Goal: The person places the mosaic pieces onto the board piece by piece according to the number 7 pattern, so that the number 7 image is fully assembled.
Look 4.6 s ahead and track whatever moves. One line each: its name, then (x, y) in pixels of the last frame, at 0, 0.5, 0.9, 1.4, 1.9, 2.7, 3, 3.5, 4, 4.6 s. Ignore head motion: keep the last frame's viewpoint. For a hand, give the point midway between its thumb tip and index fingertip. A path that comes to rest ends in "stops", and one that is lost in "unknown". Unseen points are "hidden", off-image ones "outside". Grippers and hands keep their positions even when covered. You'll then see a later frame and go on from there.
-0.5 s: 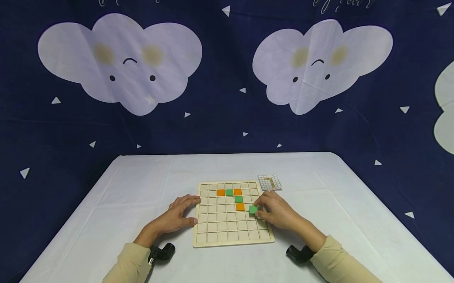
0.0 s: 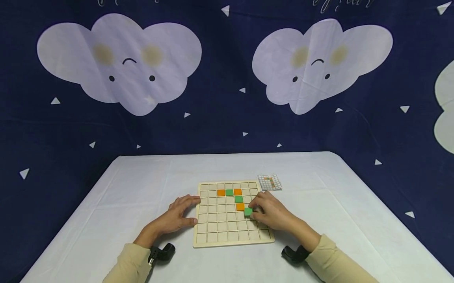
right hand: (251, 213) (248, 214) (247, 214) (245, 215) (244, 216) (243, 216) (243, 217) (243, 216) (248, 208) (260, 199)

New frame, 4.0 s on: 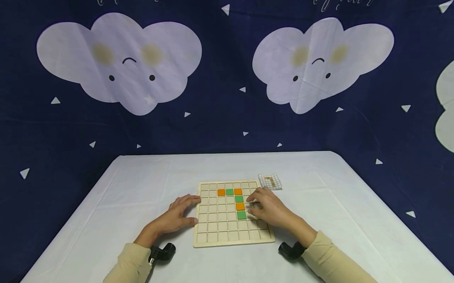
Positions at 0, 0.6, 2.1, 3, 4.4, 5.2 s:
orange square mosaic tile: (271, 200) (271, 200) (270, 200) (270, 201) (251, 215) (243, 222)
right hand: (249, 207) (260, 199) (271, 201) (273, 202) (254, 217) (245, 224)

